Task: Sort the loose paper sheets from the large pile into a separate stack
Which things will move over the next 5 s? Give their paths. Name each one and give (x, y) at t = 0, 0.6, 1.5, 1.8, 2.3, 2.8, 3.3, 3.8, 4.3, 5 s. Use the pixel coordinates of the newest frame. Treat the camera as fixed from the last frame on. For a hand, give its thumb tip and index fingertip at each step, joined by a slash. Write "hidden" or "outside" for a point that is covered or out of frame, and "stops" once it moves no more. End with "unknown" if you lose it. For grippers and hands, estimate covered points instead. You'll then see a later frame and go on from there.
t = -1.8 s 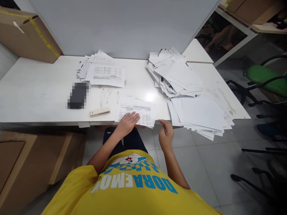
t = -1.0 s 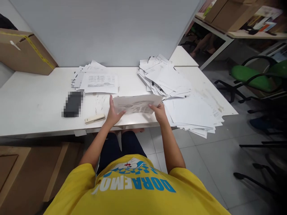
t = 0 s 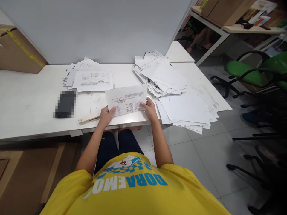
paper sheets with printed table: (127, 100) (124, 107) (121, 124) (120, 124) (119, 125) (118, 124) (120, 124) (118, 124) (129, 97) (87, 83)
left hand: (116, 107)/(115, 104) (113, 112)/(114, 115) (110, 132)/(111, 130) (105, 133)/(107, 133) (101, 131)/(99, 122) (99, 123)/(98, 115) (99, 123)/(99, 115) (99, 122)/(99, 115) (98, 127)/(97, 115) (97, 128)/(96, 115)
right hand: (140, 103)/(141, 99) (139, 105)/(140, 98) (136, 116)/(138, 111) (135, 119)/(137, 114) (135, 118)/(136, 114) (136, 116)/(133, 116) (140, 117)/(140, 111) (147, 127)/(141, 119) (147, 103)/(145, 98) (105, 92)/(99, 91)

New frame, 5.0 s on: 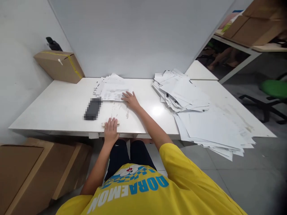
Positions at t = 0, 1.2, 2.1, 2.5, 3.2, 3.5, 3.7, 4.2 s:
white sheets with faint edge print: hidden (179, 82) (154, 119) (153, 123) (149, 126) (141, 130) (125, 132) (128, 128)
white sheet with printed form: hidden hidden hidden (158, 110) (158, 110) (147, 111) (153, 118) (175, 120)
left hand: (116, 131)/(117, 120) (118, 127)/(115, 117) (146, 134)/(151, 129) (143, 131)/(145, 130) (133, 133)/(138, 129) (125, 137)/(129, 136) (113, 141)/(114, 140) (111, 138)/(110, 137)
right hand: (126, 100)/(122, 99) (176, 91)/(176, 90) (159, 136)/(153, 134) (173, 138)/(168, 132) (168, 137)/(160, 135) (161, 123)/(152, 120) (156, 128)/(152, 123) (194, 132)/(189, 124)

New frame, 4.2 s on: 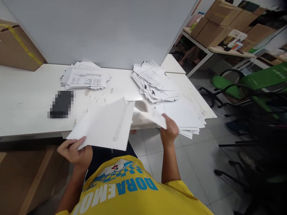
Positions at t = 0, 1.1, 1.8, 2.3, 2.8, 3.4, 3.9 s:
white sheets with faint edge print: (105, 125) (129, 122) (129, 118) (127, 115) (120, 127) (115, 130) (113, 133)
white sheet with printed form: (150, 113) (169, 110) stops
left hand: (85, 138)/(84, 138) (115, 135)/(124, 134) (107, 125)/(105, 120) (113, 115)/(103, 105) (94, 130)/(88, 122) (91, 131)/(94, 118) (92, 127)/(96, 119)
right hand: (166, 122)/(162, 115) (147, 127)/(146, 130) (145, 126)/(144, 124) (139, 115)/(137, 111) (136, 125)/(135, 120) (129, 129)/(129, 122) (128, 129)/(127, 124)

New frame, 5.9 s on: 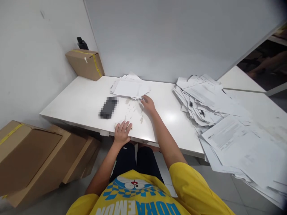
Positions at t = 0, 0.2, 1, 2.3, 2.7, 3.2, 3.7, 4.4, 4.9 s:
cream stapler: (123, 127) (122, 125) (125, 121) (126, 124) stops
paper sheets with printed paragraphs: hidden hidden (233, 135) (164, 129) (165, 133) (155, 128) (160, 134) (165, 139) (161, 139)
blank white sheet: hidden hidden hidden (202, 138) (211, 141) (228, 142) (224, 150) stops
left hand: (127, 134)/(131, 124) (128, 132)/(131, 122) (130, 127)/(133, 118) (150, 143)/(160, 139) (148, 142)/(155, 141) (142, 138)/(145, 138) (143, 146)/(149, 146) (137, 143)/(151, 142) (131, 142)/(135, 141)
right hand: (141, 99)/(141, 97) (142, 98)/(143, 96) (235, 153)/(243, 150) (175, 150)/(165, 144) (215, 159)/(204, 151) (229, 163)/(218, 152) (182, 148)/(182, 142) (191, 147)/(179, 140) (181, 148)/(183, 139)

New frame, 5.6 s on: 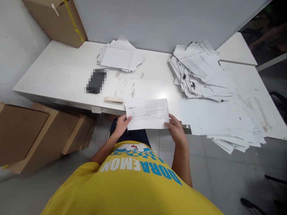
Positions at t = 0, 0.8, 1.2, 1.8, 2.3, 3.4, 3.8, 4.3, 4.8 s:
cream stapler: (114, 100) (114, 100) (114, 100) (114, 100) (115, 97) (115, 102) (115, 104) stops
paper sheets with printed paragraphs: (147, 114) (141, 114) (145, 115) (142, 113) (143, 111) (143, 117) stops
left hand: (134, 117)/(134, 116) (123, 111)/(119, 104) (126, 114)/(124, 105) (117, 111)/(118, 105) (123, 112)/(119, 96) (118, 105)/(121, 98) (118, 108)/(122, 102) (117, 114)/(126, 104) (117, 111)/(126, 104)
right hand: (164, 121)/(164, 113) (155, 124)/(156, 114) (158, 125)/(158, 116) (157, 121)/(156, 114) (156, 123)/(155, 115) (158, 128)/(157, 120) (157, 128)/(155, 119) (158, 126)/(159, 115) (159, 125)/(159, 114)

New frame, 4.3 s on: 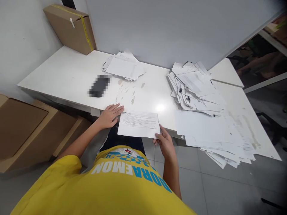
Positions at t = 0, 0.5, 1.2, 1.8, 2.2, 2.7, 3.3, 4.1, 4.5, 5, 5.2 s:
cream stapler: (115, 109) (115, 110) (115, 109) (113, 109) (113, 110) (113, 109) (113, 109) (116, 106) (116, 105) (119, 103) (119, 103)
paper sheets with printed paragraphs: (139, 124) (139, 124) (166, 101) (131, 63) (124, 69) (124, 69) (124, 64) stops
blank white sheet: (197, 128) (197, 128) (197, 128) (197, 128) (197, 128) (197, 128) (197, 128) (197, 128) (205, 120) (195, 125) (179, 118)
left hand: (116, 118)/(126, 109) (116, 115)/(126, 109) (120, 114)/(123, 108) (119, 114)/(124, 108) (120, 115)/(123, 109) (119, 114)/(123, 109) (119, 114)/(123, 109) (119, 109)/(121, 104) (120, 107)/(120, 103) (134, 117)/(133, 106) (147, 121)/(143, 108)
right hand: (155, 133)/(156, 123) (155, 132)/(157, 122) (170, 112)/(179, 99) (135, 74)/(136, 68) (136, 78)/(138, 76) (136, 80)/(134, 79) (136, 80)/(134, 80) (180, 126)/(186, 119) (187, 135)/(184, 126) (181, 135)/(178, 126) (181, 123)/(172, 123)

